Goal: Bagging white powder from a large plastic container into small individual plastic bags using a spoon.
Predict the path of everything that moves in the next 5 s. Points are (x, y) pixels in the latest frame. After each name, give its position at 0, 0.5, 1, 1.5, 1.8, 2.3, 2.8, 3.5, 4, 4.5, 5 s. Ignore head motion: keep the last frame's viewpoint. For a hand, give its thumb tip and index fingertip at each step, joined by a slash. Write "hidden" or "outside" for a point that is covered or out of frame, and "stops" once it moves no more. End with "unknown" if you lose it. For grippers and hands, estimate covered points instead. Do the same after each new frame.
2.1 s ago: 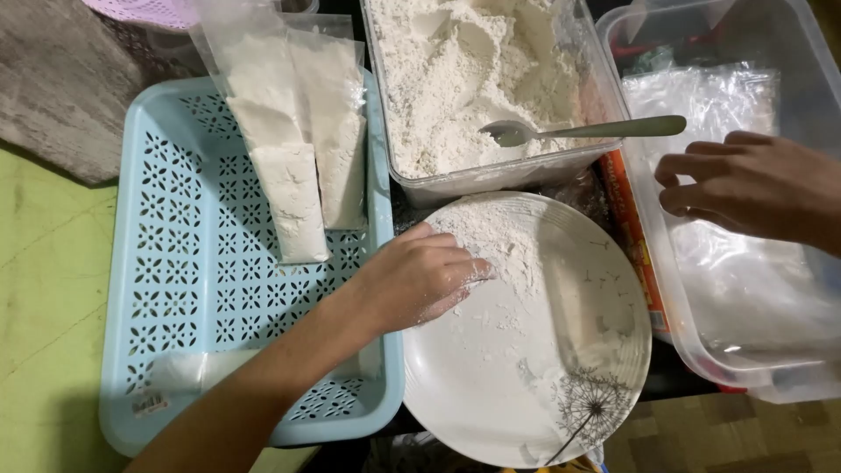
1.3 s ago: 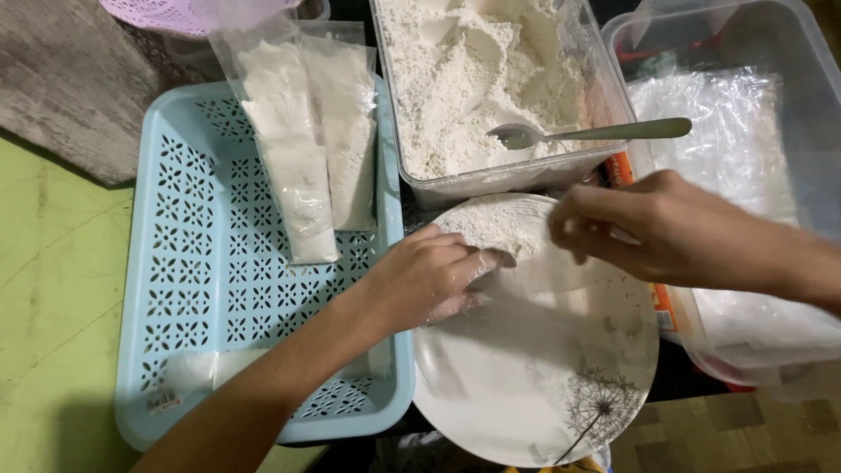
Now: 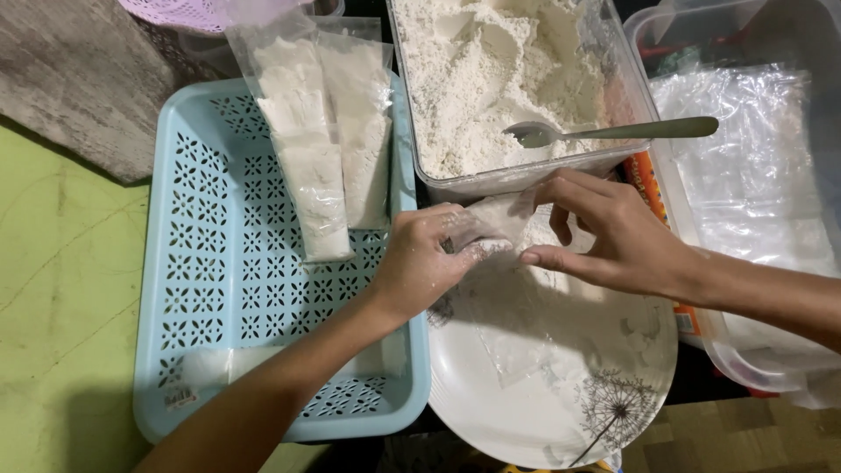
metal spoon: (607, 133) (607, 133) (607, 133) (607, 133) (607, 133) (583, 122) outside (553, 87) (531, 8) (525, 90) (571, 79)
small clear plastic bag: (506, 289) (507, 304) (508, 311) (511, 304) stops
left hand: (500, 243)/(497, 238) (504, 262)/(500, 225) (508, 278)/(520, 230) (467, 267)/(496, 258) (476, 266)/(495, 252) (490, 261)/(505, 249) (488, 266)/(506, 243) (485, 263)/(503, 244) (502, 269)/(505, 242) (486, 260)/(507, 242) (485, 261)/(507, 237)
right hand: (518, 258)/(525, 214) (532, 261)/(534, 218) (542, 266)/(534, 262) (531, 285)/(506, 257) (580, 181)/(570, 167) (600, 117)/(617, 119) (571, 15)/(598, 33) (600, 70)/(560, 87) outside/(550, 20) (557, 80)/(533, 92) (634, 65)/(594, 74)

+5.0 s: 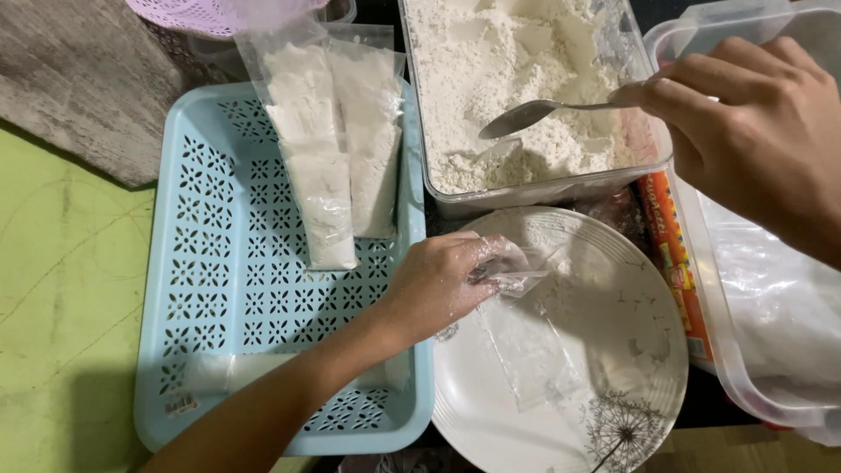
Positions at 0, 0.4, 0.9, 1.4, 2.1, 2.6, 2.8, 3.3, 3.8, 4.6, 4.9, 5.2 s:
metal spoon: (598, 106) (592, 137) (600, 132) (603, 143) (603, 145) (606, 135) (618, 144) (646, 197) (637, 206) (636, 217) (643, 228) (629, 234)
left hand: (496, 280)/(520, 257) (507, 280)/(515, 262) (498, 279)/(517, 259) (496, 277)/(516, 262) (507, 278)/(516, 261) (507, 278)/(515, 259) (512, 282)/(514, 259) (517, 293)/(467, 278) (515, 295)/(485, 273) (511, 294)/(486, 274) (476, 283)/(507, 250) (486, 283)/(505, 252)
right hand: (660, 85)/(617, 93) (616, 138)/(606, 121) (622, 137)/(621, 123) (627, 141)/(622, 130) (631, 144)/(632, 133) (635, 131)/(637, 123) (654, 145)/(650, 131) (695, 194)/(683, 172) (681, 207)/(666, 184) (675, 219)/(661, 200) (684, 226)/(673, 216) (650, 233)/(647, 226)

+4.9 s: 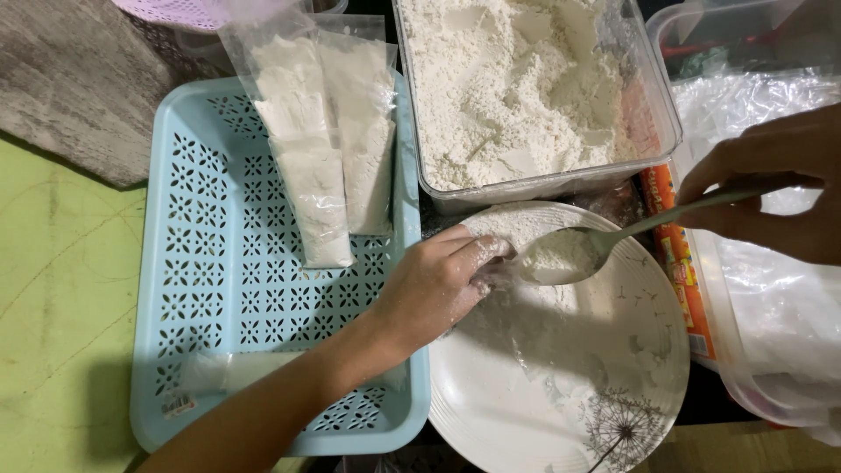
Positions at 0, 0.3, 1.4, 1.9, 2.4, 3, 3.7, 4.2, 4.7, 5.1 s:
metal spoon: (644, 223) (629, 230) (592, 245) (609, 234) (618, 212) (523, 262) (561, 159) (565, 104) (592, 142) (595, 137)
small clear plastic bag: (528, 318) (526, 318) (515, 316) (519, 312) (518, 308) (515, 315) (509, 306) (502, 301) stops
left hand: (473, 279)/(504, 247) (483, 279)/(502, 248) (495, 283)/(514, 244) (473, 258)/(497, 239) (505, 276)/(498, 237) (504, 267)/(488, 265) (500, 268)/(505, 231) (498, 275)/(503, 239) (512, 280)/(498, 252) (512, 277)/(446, 278)
right hand: (687, 221)/(676, 210) (651, 229)/(648, 221) (651, 255)/(610, 237) (689, 240)/(644, 229) (661, 207)/(664, 200) (550, 266)/(526, 244) (603, 164)/(591, 153) (582, 93)/(585, 92) (610, 143)/(629, 131) (618, 135)/(635, 126)

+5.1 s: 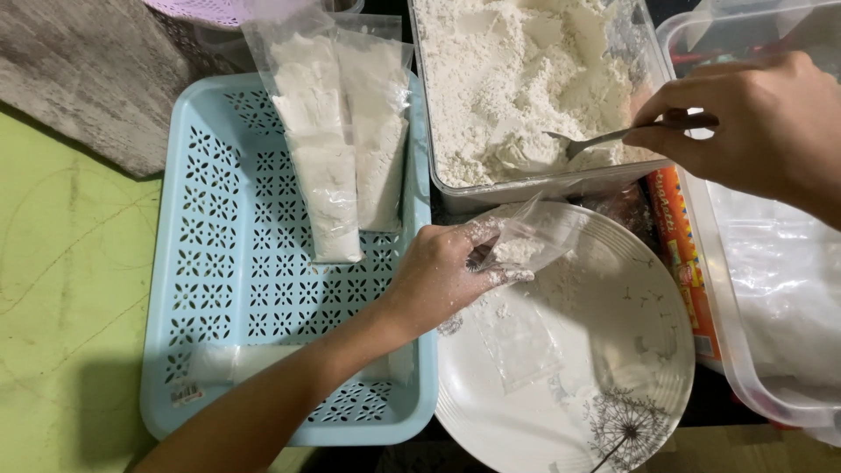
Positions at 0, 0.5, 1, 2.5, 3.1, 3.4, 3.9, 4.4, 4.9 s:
metal spoon: (607, 137) (644, 144) (669, 186) (615, 219) (648, 105) (624, 99) (608, 135) (618, 139) (669, 163)
left hand: (524, 272)/(458, 271) (522, 271)/(526, 231) (522, 268)/(500, 251) (521, 275)/(498, 253) (521, 274)/(493, 248) (527, 275)/(522, 215) (523, 271)/(512, 227) (523, 272)/(516, 219) (527, 281)/(506, 240)
right hand: (630, 135)/(647, 127) (674, 144)/(677, 125) (721, 190)/(715, 161) (660, 224)/(650, 203) (681, 106)/(690, 93) (649, 100)/(645, 85) (634, 127)/(631, 119) (648, 138)/(648, 130) (726, 167)/(705, 135)

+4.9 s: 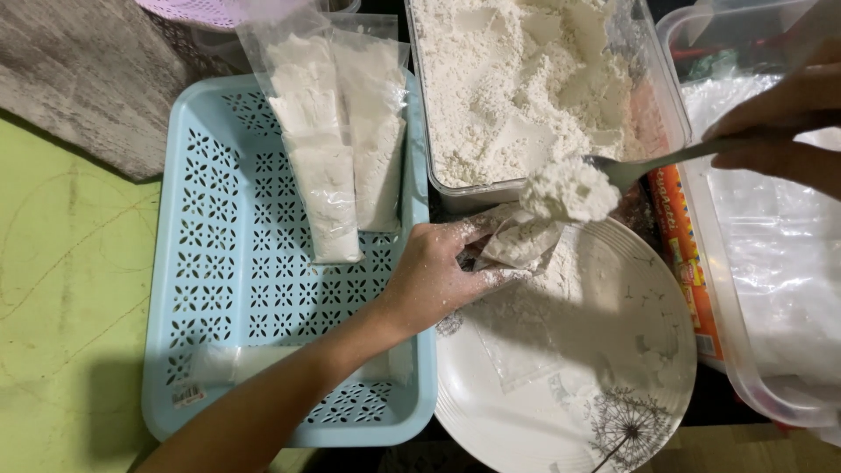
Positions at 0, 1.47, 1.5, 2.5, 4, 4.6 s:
metal spoon: (670, 159) (657, 226) (655, 227) (604, 236) (561, 238) (550, 275)
left hand: (526, 281)/(505, 239) (518, 278)/(512, 252) (515, 276)/(510, 254) (515, 294)/(531, 242) (500, 273)/(501, 262) (518, 283)/(497, 251)
right hand: (729, 163)/(707, 130) (714, 221)/(696, 191) (707, 224)/(693, 194) (714, 248)/(621, 214) (588, 261)/(566, 227) (577, 268)/(562, 257)

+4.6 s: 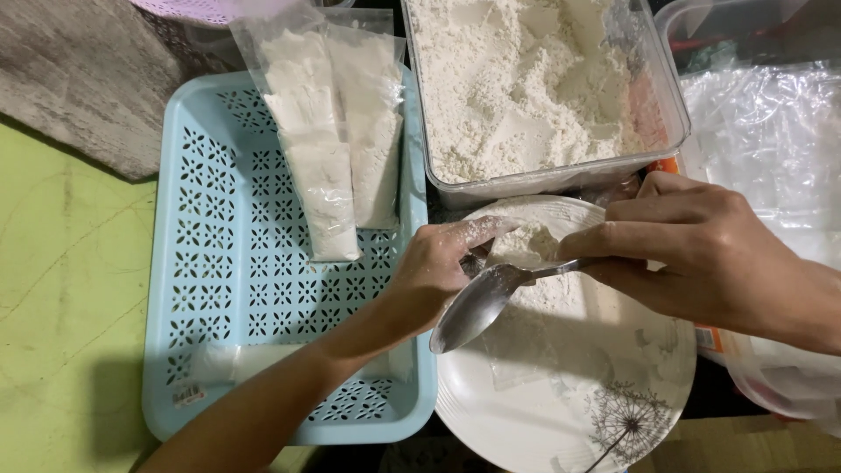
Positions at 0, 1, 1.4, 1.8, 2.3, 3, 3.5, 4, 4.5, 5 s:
metal spoon: (552, 271) (605, 109) (603, 129) (604, 128) (613, 125) (649, 164) (651, 154) (611, 131) (569, 178) (586, 205)
left hand: (519, 279)/(497, 247) (523, 282)/(513, 213) (520, 276)/(515, 216) (522, 281)/(513, 214) (518, 271)/(514, 212) (528, 279)/(511, 225) (525, 273)/(506, 243) (530, 283)/(522, 224) (525, 281)/(517, 226) (524, 277)/(513, 212)
right hand: (578, 264)/(563, 253) (633, 100)/(618, 99) (628, 122)/(617, 117) (637, 125)/(628, 118) (643, 131)/(637, 114) (700, 164)/(682, 129) (701, 146)/(677, 122) (637, 109)/(623, 93) (578, 159)/(596, 143) (624, 208)/(620, 192)

